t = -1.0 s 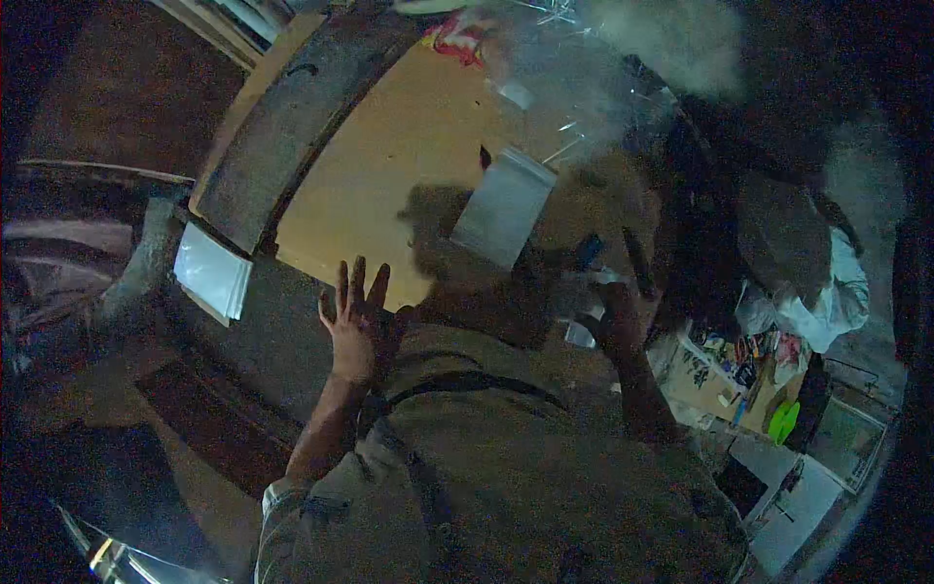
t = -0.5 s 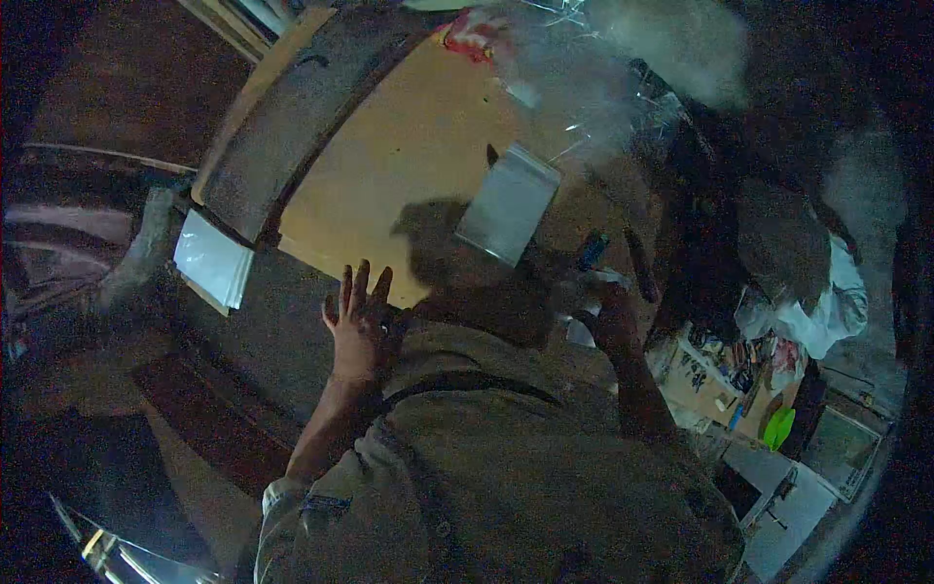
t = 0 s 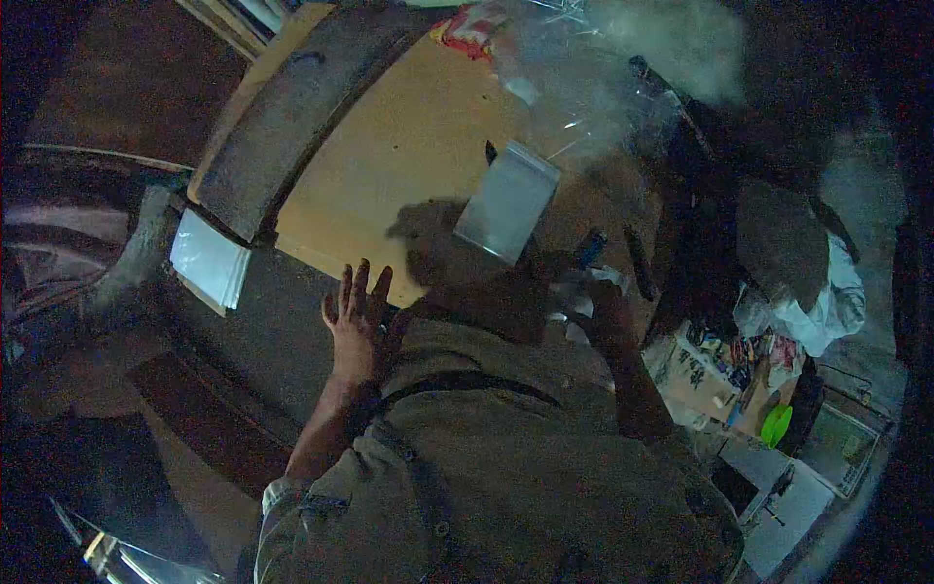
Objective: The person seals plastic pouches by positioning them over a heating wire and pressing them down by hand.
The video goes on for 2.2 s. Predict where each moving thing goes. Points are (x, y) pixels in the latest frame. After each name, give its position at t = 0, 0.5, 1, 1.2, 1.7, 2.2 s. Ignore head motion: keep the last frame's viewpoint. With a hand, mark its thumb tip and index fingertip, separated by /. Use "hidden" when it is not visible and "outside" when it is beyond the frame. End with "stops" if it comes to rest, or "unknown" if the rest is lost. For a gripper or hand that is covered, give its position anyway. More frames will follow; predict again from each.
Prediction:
small clear plastic pouch: (574, 295) (582, 289) (561, 293) (491, 292) (419, 262) (389, 260)
left hand: (402, 312)/(385, 270) (410, 309)/(388, 268) (451, 307)/(439, 272) (472, 327)/(466, 304) (411, 305)/(406, 274) (393, 282)/(389, 261)
right hand: (570, 313)/(586, 282) (577, 311)/(588, 291) (581, 292)/(582, 278) (510, 302)/(506, 288) (431, 275)/(418, 232) (417, 255)/(418, 247)

